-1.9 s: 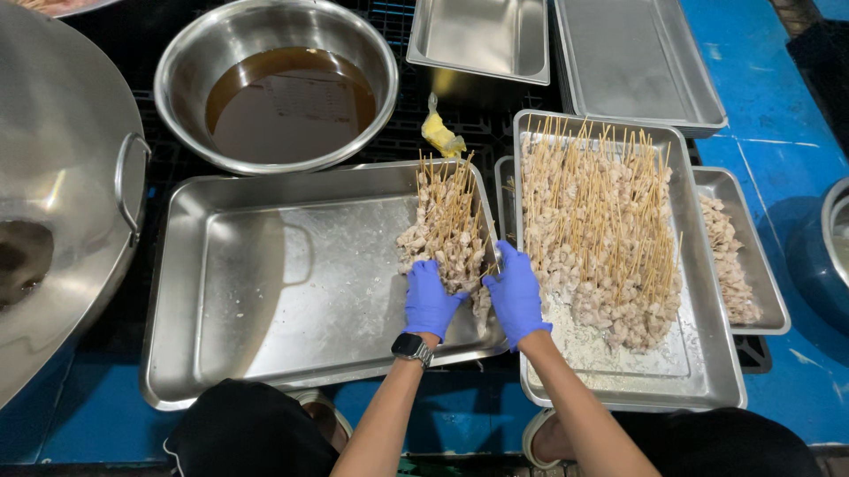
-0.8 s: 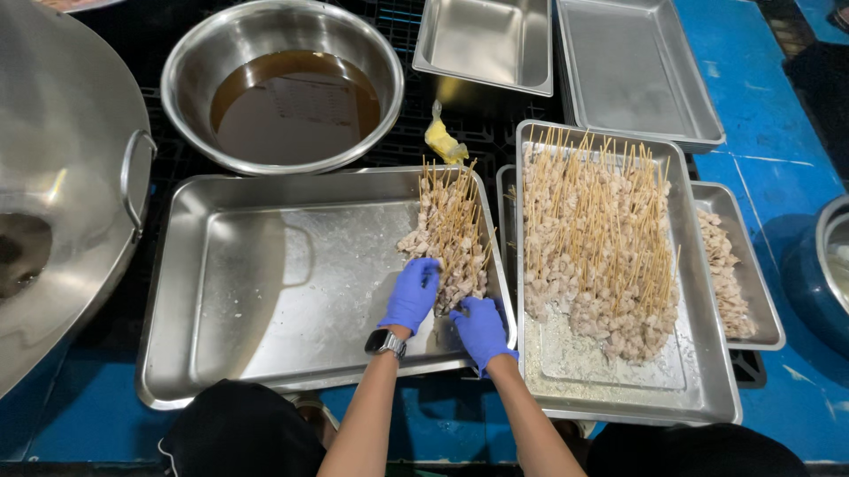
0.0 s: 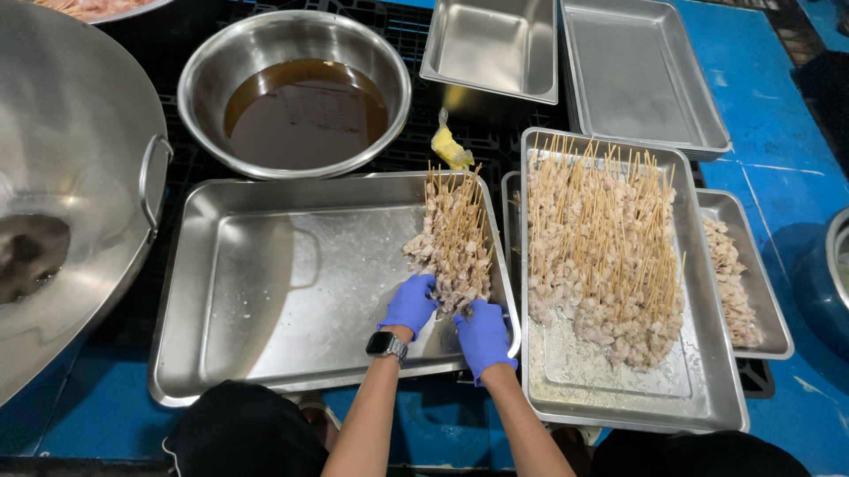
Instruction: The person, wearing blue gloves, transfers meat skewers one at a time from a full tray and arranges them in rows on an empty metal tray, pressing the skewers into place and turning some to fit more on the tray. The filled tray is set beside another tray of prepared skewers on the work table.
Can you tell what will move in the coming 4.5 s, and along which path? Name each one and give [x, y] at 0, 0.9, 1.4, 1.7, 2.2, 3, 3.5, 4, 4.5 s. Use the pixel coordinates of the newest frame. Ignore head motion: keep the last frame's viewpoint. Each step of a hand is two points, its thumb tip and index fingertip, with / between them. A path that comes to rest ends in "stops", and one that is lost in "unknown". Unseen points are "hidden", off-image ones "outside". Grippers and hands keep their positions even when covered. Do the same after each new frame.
left hand: [437, 300]/[432, 286] [435, 279]/[429, 270] [436, 274]/[430, 260] [448, 298]/[432, 286] [457, 291]/[441, 279] [441, 272]/[424, 260] [424, 273]/[420, 252] [432, 253]/[428, 236] [429, 238]/[426, 227]
right hand: [455, 313]/[472, 303] [437, 324]/[448, 314] [446, 320]/[455, 309] [456, 324]/[465, 307] [470, 312]/[467, 294] [457, 320]/[464, 322] [443, 325]/[454, 330] stops

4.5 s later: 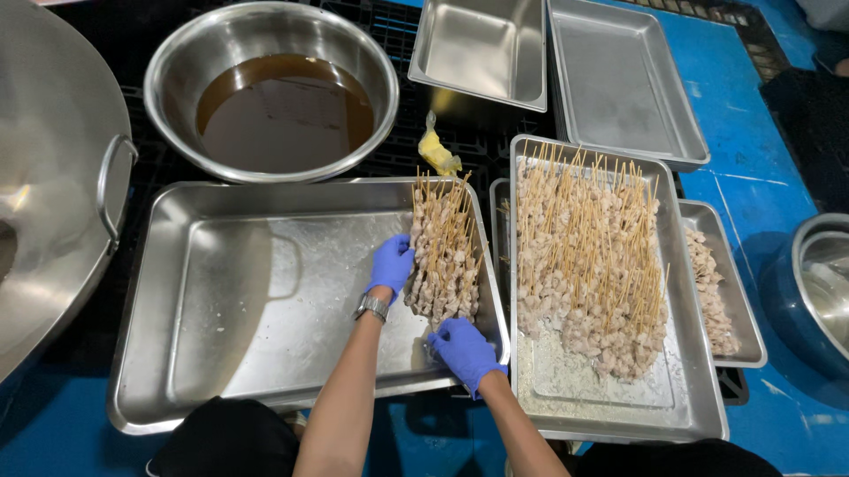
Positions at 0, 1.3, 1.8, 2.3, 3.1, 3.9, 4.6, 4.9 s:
meat skewer: [413, 238] [402, 222] [413, 208] [419, 200] [419, 211] hidden hidden hidden
left hand: [415, 245]/[411, 233] [407, 226]/[404, 218] [412, 208]/[409, 199] [416, 204]/[411, 193] [421, 235]/[416, 225] [399, 253]/[395, 241] [415, 336]/[415, 306] [420, 331]/[418, 303]
right hand: [430, 336]/[443, 341] [431, 338]/[443, 342] [429, 336]/[438, 344] [426, 338]/[435, 341] [425, 339]/[433, 341] [438, 337]/[442, 336] [623, 325]/[646, 333] [614, 344]/[628, 345]

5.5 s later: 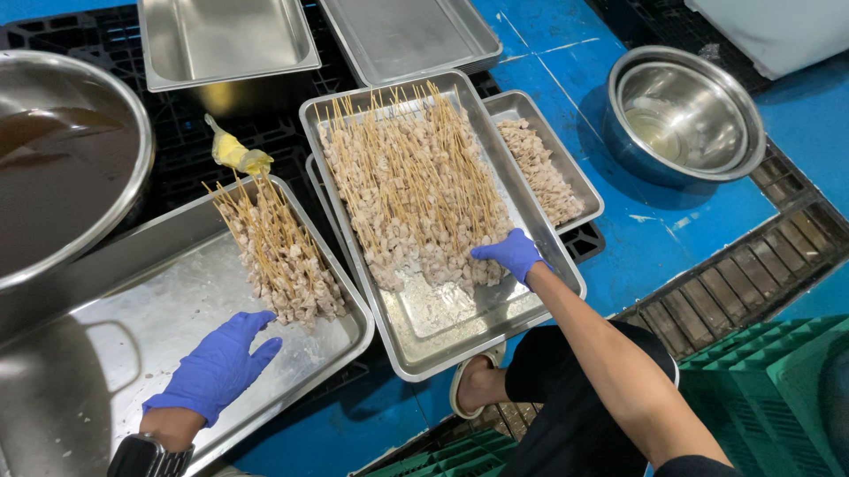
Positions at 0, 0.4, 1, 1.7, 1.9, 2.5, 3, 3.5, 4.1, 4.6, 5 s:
meat skewer: hidden hidden [488, 229] [486, 241] [502, 246] [453, 245] [321, 287] [324, 295] [340, 316] stops
left hand: [276, 342]/[267, 316] [274, 343]/[266, 317] [274, 344]/[264, 318] [275, 345]/[266, 322] [274, 345]/[265, 320] [315, 317]/[314, 295] [313, 300]/[312, 289] [318, 309]/[307, 296] [334, 335]/[315, 329] [341, 334]/[332, 334] [334, 316]/[320, 323]
right hand: [476, 254]/[495, 244] [480, 254]/[507, 245] [476, 230]/[492, 221] [478, 238]/[492, 240] [499, 245]/[505, 243] [458, 229]/[454, 232] [325, 293]/[322, 292] [319, 298]/[323, 284] [488, 215]/[502, 201] [478, 219]/[502, 204] [475, 214]/[500, 197]

